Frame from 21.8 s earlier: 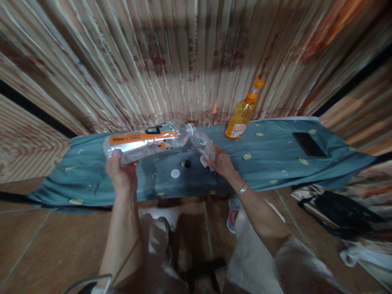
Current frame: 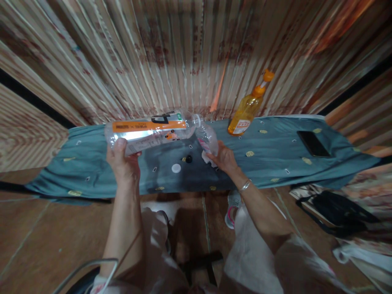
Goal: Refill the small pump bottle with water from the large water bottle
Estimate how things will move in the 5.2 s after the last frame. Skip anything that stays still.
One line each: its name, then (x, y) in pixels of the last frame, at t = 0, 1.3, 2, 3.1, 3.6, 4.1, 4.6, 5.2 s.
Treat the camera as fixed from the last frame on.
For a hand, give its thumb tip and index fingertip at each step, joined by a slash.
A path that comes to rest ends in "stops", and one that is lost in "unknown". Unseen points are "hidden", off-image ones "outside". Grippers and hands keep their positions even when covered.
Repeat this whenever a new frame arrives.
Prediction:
left hand: (124, 138)/(127, 130) (124, 139)/(123, 132) (121, 142)/(119, 135) (122, 143)/(121, 137) (123, 142)/(118, 135) (122, 143)/(118, 135) stops

